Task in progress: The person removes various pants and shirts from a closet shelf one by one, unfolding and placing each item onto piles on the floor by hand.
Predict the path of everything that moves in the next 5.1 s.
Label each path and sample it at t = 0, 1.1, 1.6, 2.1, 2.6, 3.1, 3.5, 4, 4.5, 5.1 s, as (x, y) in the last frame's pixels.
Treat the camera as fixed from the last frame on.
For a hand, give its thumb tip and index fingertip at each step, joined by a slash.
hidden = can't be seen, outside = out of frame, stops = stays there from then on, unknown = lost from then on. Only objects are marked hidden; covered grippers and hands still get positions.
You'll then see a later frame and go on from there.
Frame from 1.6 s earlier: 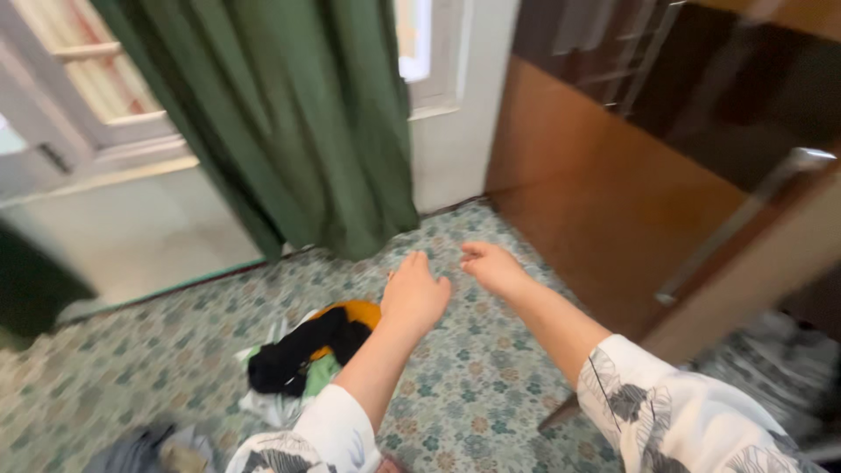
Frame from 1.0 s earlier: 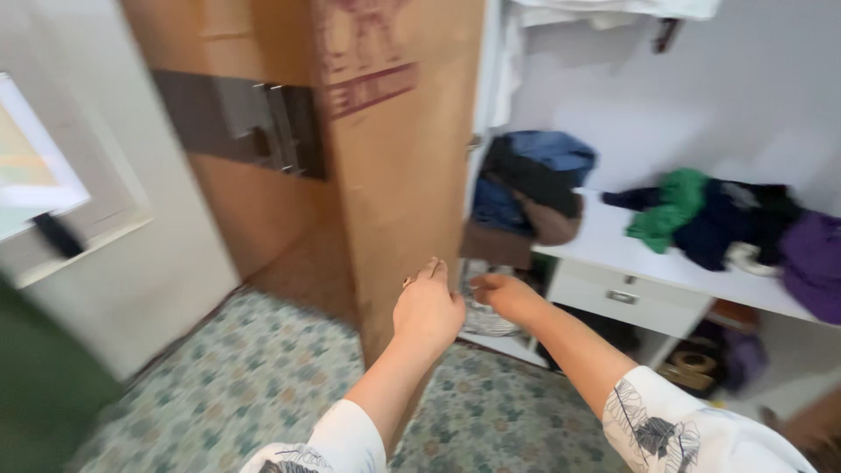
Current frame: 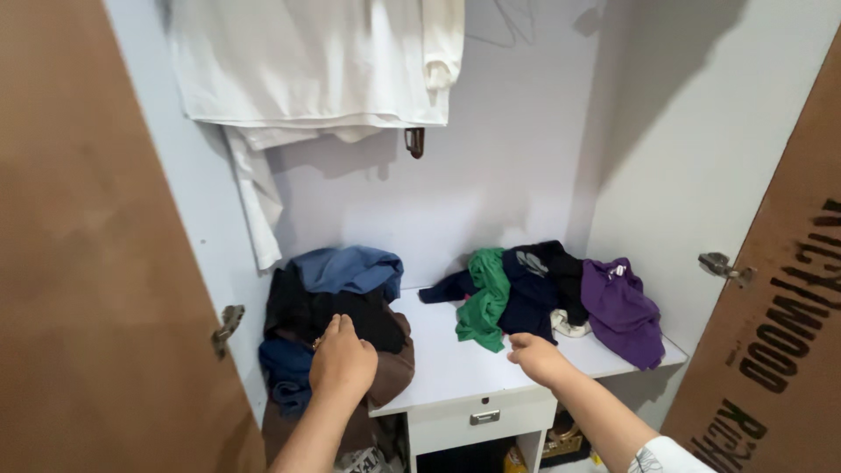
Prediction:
blue jeans: (350, 269) (350, 269) (350, 269) (352, 236) (374, 222) (420, 209) (473, 210) (566, 228) (792, 377) outside
left hand: (359, 339)/(341, 314) (327, 249)/(309, 246) (314, 247)/(300, 234) (323, 203)/(320, 195) (352, 194)/(342, 174) (392, 205)/(371, 179) (444, 205)/(421, 172) (531, 276)/(511, 236) (610, 328)/(606, 320) outside
right hand: (510, 355)/(511, 339) (391, 241)/(391, 239) (353, 229)/(357, 227) (343, 219)/(354, 193) (359, 194)/(365, 184) (404, 162)/(411, 160) (457, 150)/(465, 149) (576, 161)/(582, 165) outside outside

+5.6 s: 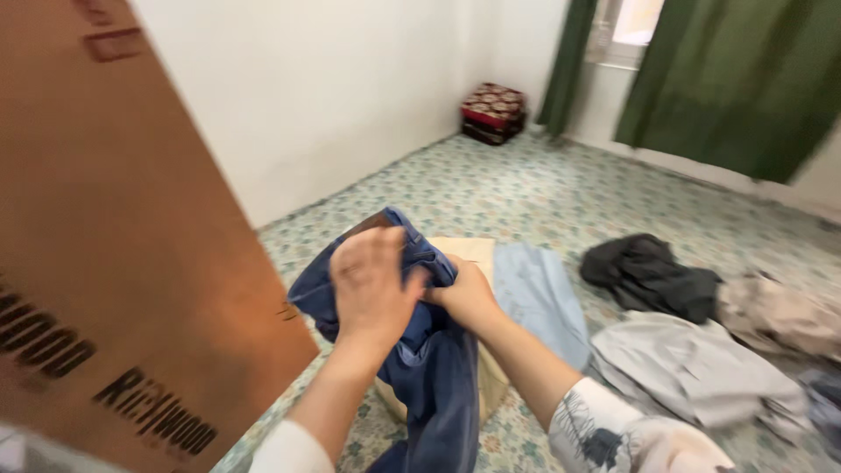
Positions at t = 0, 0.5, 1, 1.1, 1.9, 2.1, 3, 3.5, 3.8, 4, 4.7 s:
blue jeans: (427, 355) (533, 377) (587, 364) (604, 362) (776, 293) (833, 268) outside outside outside outside outside
left hand: (422, 275)/(398, 235) (535, 274)/(529, 286) (655, 312)/(640, 275) (666, 320)/(654, 275) (740, 257)/(741, 263) (779, 225)/(781, 242) outside outside outside outside outside
right hand: (417, 303)/(417, 274) (521, 334)/(534, 291) (658, 249)/(634, 274) (667, 256)/(656, 268) outside outside outside outside outside outside outside

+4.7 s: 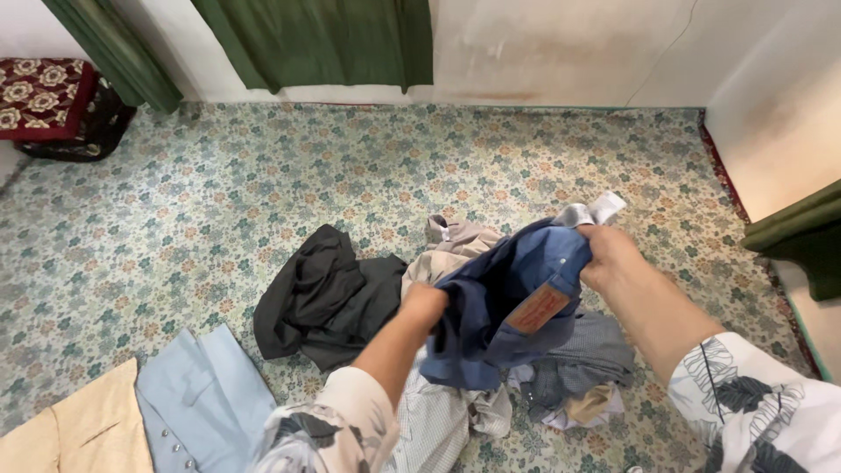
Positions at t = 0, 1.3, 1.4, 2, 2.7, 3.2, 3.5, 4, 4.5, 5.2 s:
blue jeans: (506, 305) (502, 339) (502, 339) (502, 339) hidden hidden hidden hidden hidden hidden
left hand: (445, 300)/(446, 301) (422, 314)/(414, 302) (423, 324)/(410, 314) outside unknown
right hand: (576, 226)/(565, 224) (520, 262)/(512, 268) (513, 261)/(507, 267) (353, 362)/(364, 350) outside unknown

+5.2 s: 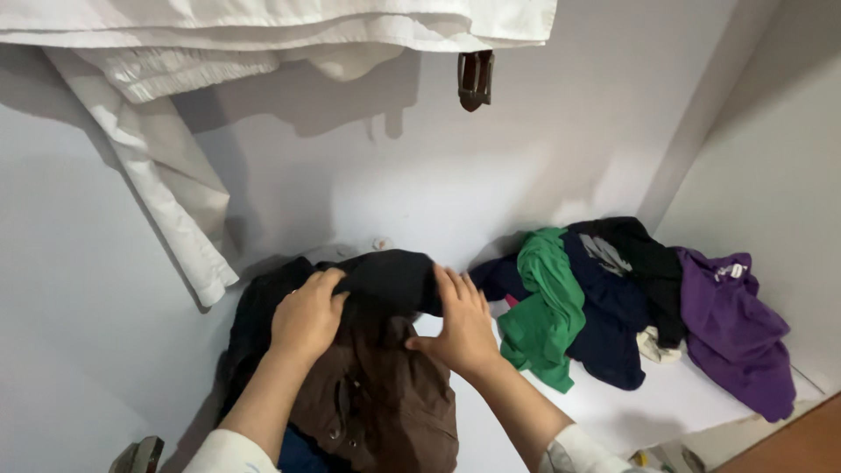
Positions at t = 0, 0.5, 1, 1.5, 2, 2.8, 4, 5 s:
black jeans: (371, 282) (356, 278) (396, 243) (519, 241) (715, 372) outside hidden hidden
left hand: (343, 295)/(341, 279) (355, 304)/(314, 262) (298, 322)/(250, 296) (406, 309)/(394, 277) (548, 315)/(531, 307) outside unknown
right hand: (411, 344)/(443, 272) (392, 280)/(393, 246) (443, 196)/(453, 184) (596, 188)/(593, 174) outside unknown

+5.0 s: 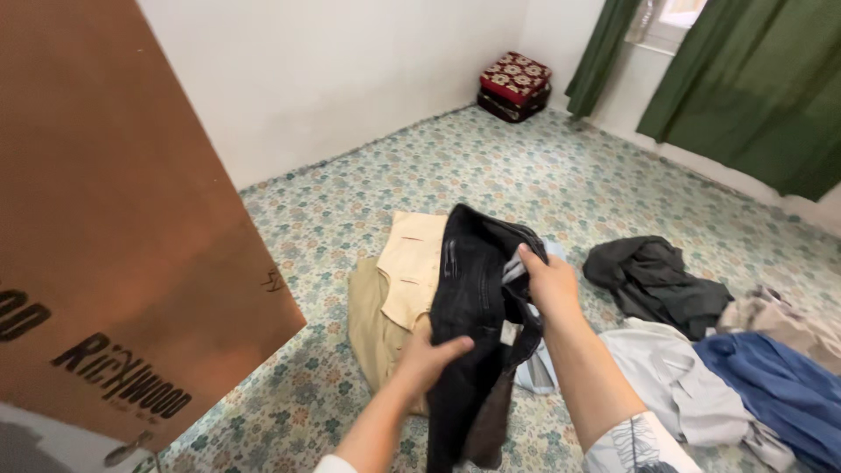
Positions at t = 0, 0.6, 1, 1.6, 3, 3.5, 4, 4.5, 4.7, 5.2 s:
black jeans: (476, 315) (489, 349) (512, 344) (525, 343) (681, 351) (754, 352) outside outside outside outside
left hand: (469, 339)/(463, 328) (415, 248)/(411, 245) (479, 229)/(472, 227) (558, 223)/(563, 210) (538, 232)/(521, 225) (760, 271)/(700, 214) outside outside outside outside
right hand: (521, 248)/(517, 265) (637, 335)/(656, 329) (583, 322)/(620, 303) (584, 330)/(596, 308) outside outside outside outside outside outside

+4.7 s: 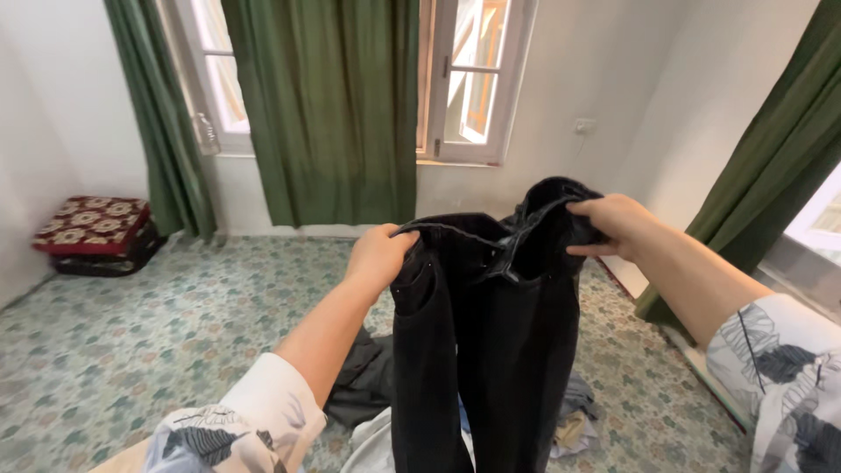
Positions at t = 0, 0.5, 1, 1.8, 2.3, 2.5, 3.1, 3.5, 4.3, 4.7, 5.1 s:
black jeans: (489, 322) (510, 248) (519, 221) (509, 279) (507, 316) (509, 330) (484, 334) (484, 334) hidden hidden hidden
left hand: (413, 229)/(405, 235) (451, 184)/(454, 192) (474, 190)/(473, 193) (470, 259)/(463, 262) (452, 284)/(454, 292) (446, 281)/(450, 287) (438, 272)/(432, 275) (416, 249)/(396, 250) outside unknown
right hand: (570, 199)/(567, 208) (586, 127)/(582, 133) (567, 137)/(564, 141) (548, 229)/(546, 228) (537, 268)/(529, 260) (536, 282)/(525, 277) (506, 272)/(502, 278) (467, 257)/(467, 261) (224, 423)/(192, 373) outside unknown

